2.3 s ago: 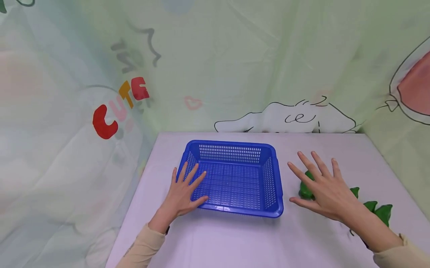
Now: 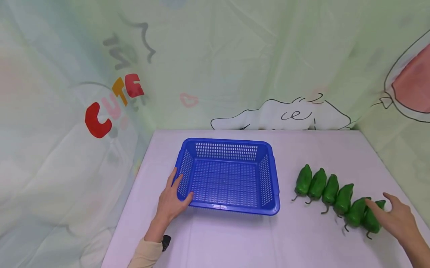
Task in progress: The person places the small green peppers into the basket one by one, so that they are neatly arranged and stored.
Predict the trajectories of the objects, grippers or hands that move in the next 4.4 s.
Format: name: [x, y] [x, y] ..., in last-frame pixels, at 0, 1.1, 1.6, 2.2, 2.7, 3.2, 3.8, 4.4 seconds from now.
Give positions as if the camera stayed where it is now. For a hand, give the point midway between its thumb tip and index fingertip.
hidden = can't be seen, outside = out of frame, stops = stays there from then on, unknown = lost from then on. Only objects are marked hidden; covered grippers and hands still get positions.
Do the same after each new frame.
small green pepper: [372, 219] [372, 216] [373, 213] [354, 192] [327, 174] [299, 164] [258, 155] [220, 158]
right hand: [389, 197] [383, 211] [386, 210] [369, 186] [341, 169] [309, 159] [269, 151] [230, 154]

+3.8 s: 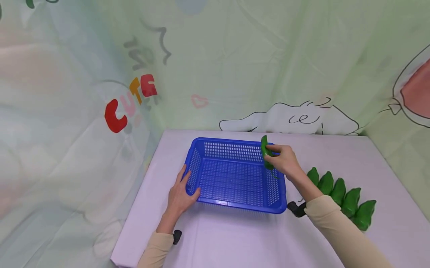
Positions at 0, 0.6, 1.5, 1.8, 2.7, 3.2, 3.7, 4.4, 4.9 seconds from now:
small green pepper: [267, 152] [230, 155] [209, 164] [208, 165] [202, 169] stops
right hand: [276, 151] [238, 153] [216, 162] [216, 163] [211, 165] [213, 164] [221, 157] [250, 148] [288, 150]

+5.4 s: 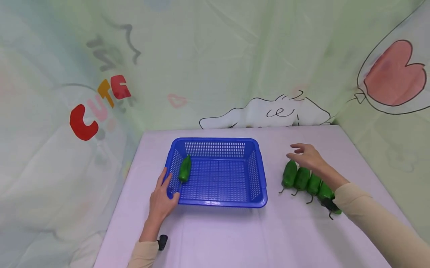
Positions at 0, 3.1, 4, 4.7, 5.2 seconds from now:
small green pepper: hidden hidden [266, 153] [232, 153] [212, 158]

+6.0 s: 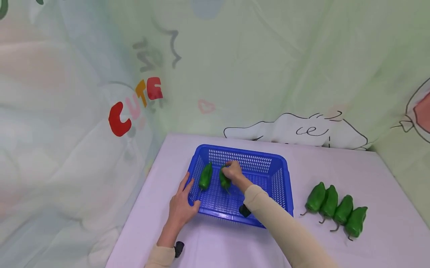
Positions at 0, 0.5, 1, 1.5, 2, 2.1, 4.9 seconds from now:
small green pepper: [356, 222] [356, 222] [356, 222] [356, 222] [356, 222] [356, 222] [366, 223]
right hand: [235, 168] [230, 170] [233, 168] [244, 163] [265, 159] [276, 158] [373, 210]

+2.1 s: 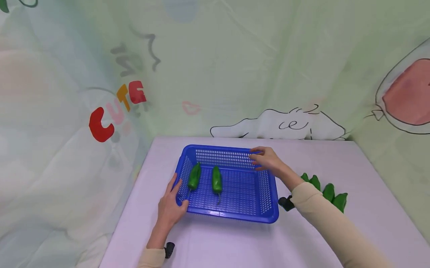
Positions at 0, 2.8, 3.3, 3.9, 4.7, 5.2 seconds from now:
small green pepper: [340, 203] [344, 208] [329, 193] [309, 173] [262, 165] [240, 170]
right hand: [260, 153] [351, 196] unknown

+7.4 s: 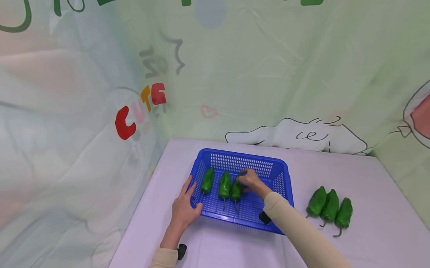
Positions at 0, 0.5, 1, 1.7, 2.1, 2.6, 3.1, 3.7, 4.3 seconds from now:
small green pepper: [344, 213] [344, 213] [344, 213] [344, 213] [344, 213] [344, 213] [345, 212] [347, 211] [323, 180]
right hand: [249, 177] [254, 172] [268, 159] [319, 162] [351, 182] [365, 205] unknown

